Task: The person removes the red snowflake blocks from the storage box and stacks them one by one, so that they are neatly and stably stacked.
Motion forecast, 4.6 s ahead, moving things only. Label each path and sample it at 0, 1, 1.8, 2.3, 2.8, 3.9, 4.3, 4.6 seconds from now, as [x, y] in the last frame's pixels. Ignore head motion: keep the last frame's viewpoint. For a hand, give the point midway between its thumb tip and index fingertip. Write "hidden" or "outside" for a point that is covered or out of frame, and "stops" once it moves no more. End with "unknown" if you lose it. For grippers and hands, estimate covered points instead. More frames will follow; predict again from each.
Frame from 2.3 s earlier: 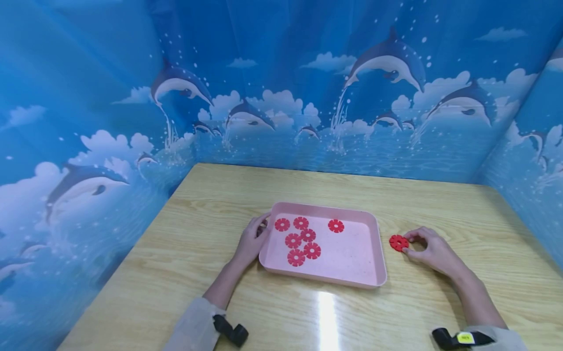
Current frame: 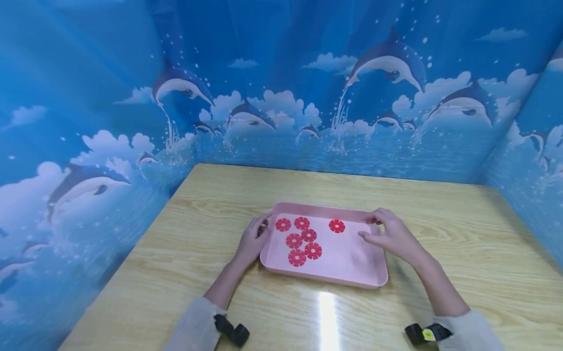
red snowflake block: [313, 251] [313, 251] [314, 251] [321, 244] [337, 241] [381, 233] [398, 233] [403, 234]
right hand: [362, 230] [317, 251] [318, 252] [326, 247] [342, 244] [387, 238] [402, 237] [409, 237]

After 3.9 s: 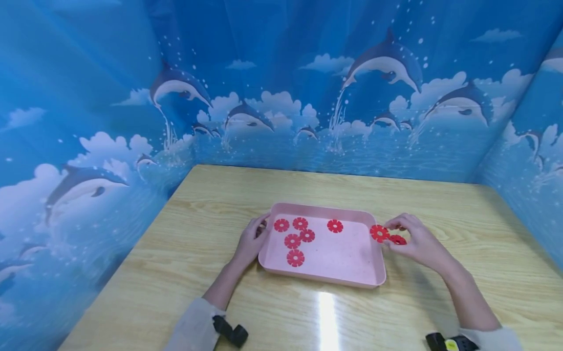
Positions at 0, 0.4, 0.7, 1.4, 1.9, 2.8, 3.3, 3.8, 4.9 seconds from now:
red snowflake block: [379, 233] [395, 233] [401, 233] [400, 238] stops
right hand: [385, 237] [400, 236] [407, 237] [407, 241] [405, 243] [404, 243] [403, 244] [403, 244] [405, 240]

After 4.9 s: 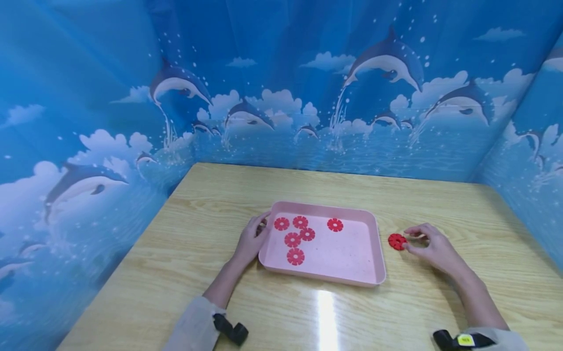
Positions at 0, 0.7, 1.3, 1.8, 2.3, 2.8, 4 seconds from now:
right hand: [405, 239] [355, 239] [307, 252] [300, 256] [300, 256] [301, 255] [305, 254]

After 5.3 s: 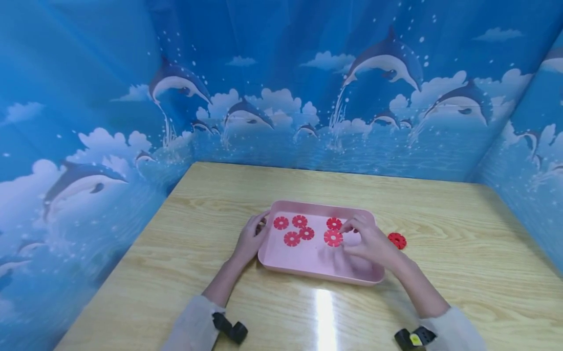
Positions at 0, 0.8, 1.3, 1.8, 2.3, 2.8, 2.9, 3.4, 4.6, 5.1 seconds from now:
red snowflake block: [333, 237] [370, 230] [388, 229] [399, 231] [399, 235] stops
right hand: [343, 241] [380, 235] [398, 233] [408, 235] [409, 238] [409, 243] stops

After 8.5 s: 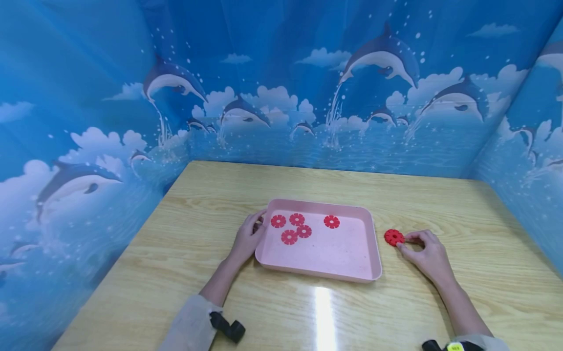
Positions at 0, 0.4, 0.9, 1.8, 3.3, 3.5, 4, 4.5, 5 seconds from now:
right hand: [403, 243] [403, 243] [402, 242] [401, 240] [399, 240] [400, 239] [400, 239] [398, 228] [351, 217]

